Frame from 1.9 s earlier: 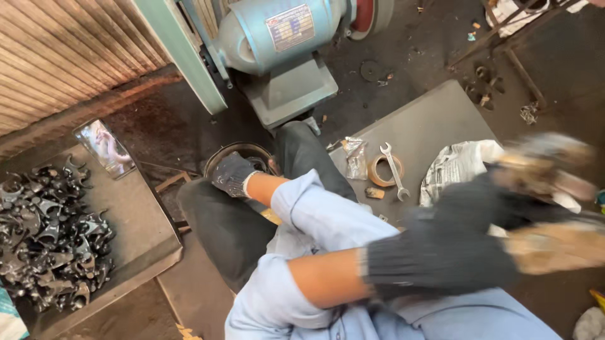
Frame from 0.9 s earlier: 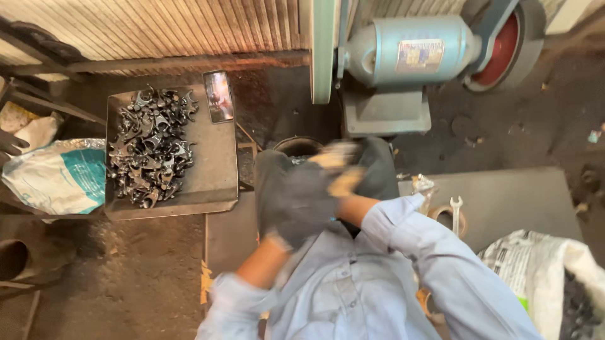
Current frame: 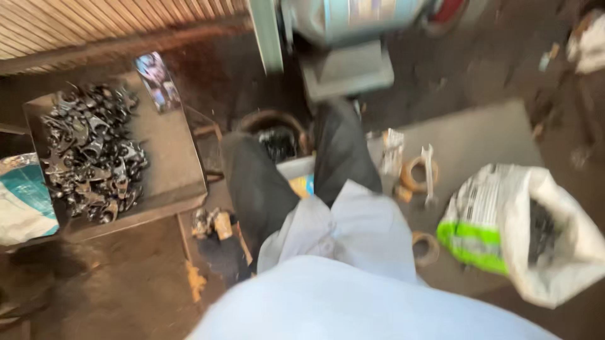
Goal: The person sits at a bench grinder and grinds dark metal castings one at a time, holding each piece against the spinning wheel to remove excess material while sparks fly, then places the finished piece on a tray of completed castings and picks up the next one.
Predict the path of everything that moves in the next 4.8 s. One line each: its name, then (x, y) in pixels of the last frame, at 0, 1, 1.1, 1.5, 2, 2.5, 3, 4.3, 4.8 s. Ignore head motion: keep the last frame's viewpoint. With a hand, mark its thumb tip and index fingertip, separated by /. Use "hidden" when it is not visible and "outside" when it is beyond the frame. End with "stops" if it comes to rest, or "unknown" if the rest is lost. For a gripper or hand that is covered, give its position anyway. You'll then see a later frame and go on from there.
pile of dark metal castings: (93, 151) (93, 151) (93, 151) (93, 151) (93, 151) (93, 151) (97, 154) (109, 141) (103, 144)
left hand: (194, 240)/(179, 238) (217, 227)/(204, 228) (218, 227)/(206, 228) (232, 205)/(219, 204) (235, 208)/(224, 206) (193, 199)/(180, 212) (68, 180)/(70, 196) (176, 161)/(168, 173) (178, 114)/(145, 107)
right hand: (242, 136)/(242, 117) (252, 217)/(241, 198) (276, 163)/(274, 151) (279, 159)/(285, 148) (275, 163)/(279, 145) (267, 163)/(265, 149) (280, 167)/(276, 154) stops

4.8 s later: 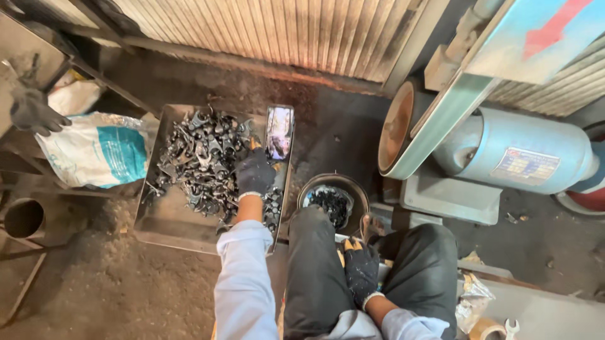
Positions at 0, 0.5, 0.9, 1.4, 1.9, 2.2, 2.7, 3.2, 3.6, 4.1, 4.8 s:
dark metal fork casting: hidden hidden hidden (275, 204) (366, 227) (372, 183) (386, 186) (386, 202) (382, 185) (392, 190) (384, 198)
left hand: (279, 161)/(255, 143) (269, 176)/(264, 170) (269, 184)/(269, 181) (267, 204)/(265, 196) (368, 225)/(364, 222) (372, 188)/(363, 189) (385, 186)/(383, 184) (383, 207)/(381, 198) (379, 193)/(374, 185) (379, 193)/(381, 187) (384, 211)/(379, 200)
right hand: (344, 251)/(344, 236) (342, 248)/(344, 234) (340, 247)/(343, 233) (339, 237)/(342, 219) (381, 230)/(373, 221) (377, 183)/(368, 186) (396, 190)/(393, 186) (391, 200)/(393, 191) (379, 184)/(379, 188) (390, 190)/(385, 185) (390, 209)/(386, 205)

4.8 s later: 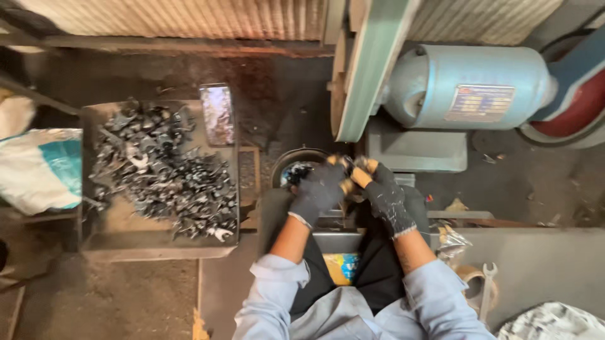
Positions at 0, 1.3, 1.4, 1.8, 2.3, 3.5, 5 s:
dark metal fork casting: (346, 164) (349, 161) (344, 153) (347, 167) (341, 150) hidden hidden
dark metal fork casting: hidden hidden hidden hidden hidden (258, 156) (361, 146)
left hand: (348, 178)/(343, 167) (347, 177)/(347, 166) (342, 163)/(350, 155) (345, 193)/(351, 169) (345, 175)/(350, 170) (265, 172)/(258, 163) (361, 155)/(364, 150)
right hand: (352, 175)/(349, 171) (345, 182)/(338, 166) (338, 166)/(340, 154) (337, 185)/(334, 169) (344, 152)/(338, 160) (315, 200)/(315, 183) (371, 148)/(367, 140)

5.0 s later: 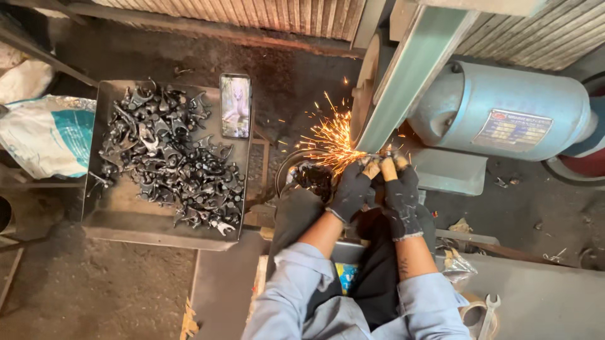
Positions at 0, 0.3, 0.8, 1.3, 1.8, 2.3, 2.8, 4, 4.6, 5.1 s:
dark metal fork casting: (376, 157) (365, 180) (359, 160) (366, 166) (376, 162) (369, 182) (362, 177) (357, 171) (374, 165) (355, 184)
left hand: (376, 166)/(379, 161) (361, 190)/(355, 180) (363, 169)/(359, 164) (354, 166)/(357, 161) (372, 163)/(372, 158) (370, 203)/(379, 188) (357, 200)/(365, 178) (368, 198)/(368, 165) (372, 178)/(372, 184) (234, 147)/(231, 142)
right hand: (387, 161)/(384, 152) (367, 179)/(373, 168) (355, 159)/(354, 159) (368, 164)/(365, 159) (383, 161)/(374, 159) (360, 206)/(358, 177) (349, 185)/(346, 173) (361, 183)/(359, 175) (376, 155)/(367, 163) (365, 182)/(365, 171)

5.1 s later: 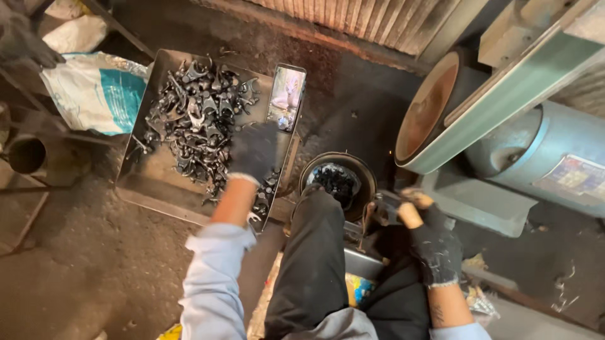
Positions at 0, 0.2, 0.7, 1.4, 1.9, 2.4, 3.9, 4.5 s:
dark metal fork casting: hidden hidden (267, 141) (387, 188) (386, 175) (409, 176) (406, 181) (402, 187)
left hand: (271, 139)/(270, 133) (268, 138)/(268, 134) (281, 149)/(274, 142) (385, 198)/(376, 194) (394, 176)/(394, 173) (404, 174)/(408, 174) (394, 185)/(402, 183) (404, 198)/(402, 189)
right hand: (399, 200)/(400, 190) (354, 241)/(356, 223) (342, 232)/(343, 216) (396, 199)/(382, 192) (401, 175)/(389, 171) (417, 179)/(413, 177) (404, 181)/(396, 179) (405, 199)/(401, 192)

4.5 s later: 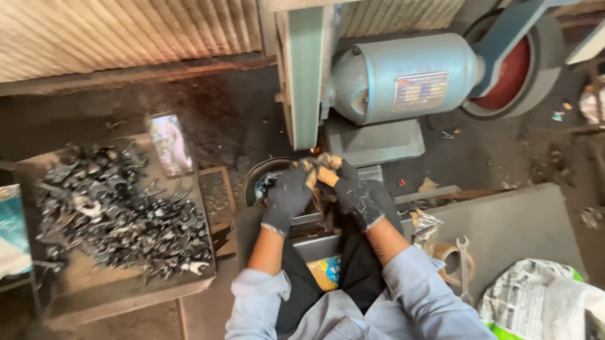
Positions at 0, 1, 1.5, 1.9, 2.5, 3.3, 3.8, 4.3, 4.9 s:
dark metal fork casting: (313, 164) (314, 177) (305, 158) (312, 173) (305, 158) hidden hidden hidden hidden
dark metal fork casting: hidden hidden hidden hidden hidden hidden (206, 181) (302, 165) (311, 155)
left hand: (320, 172)/(316, 165) (318, 201)/(310, 171) (301, 156)/(317, 156) (317, 195)/(318, 173) (313, 178)/(316, 179) (188, 186)/(186, 184) (219, 190)/(216, 185) (301, 179)/(294, 173) (311, 159)/(311, 154)
right hand: (318, 172)/(314, 168) (318, 190)/(311, 179) (302, 176)/(299, 157) (307, 180)/(301, 172) (308, 160)/(299, 163) (293, 215)/(291, 202) (290, 221)/(288, 211) (303, 181)/(293, 172) (322, 150)/(317, 150)

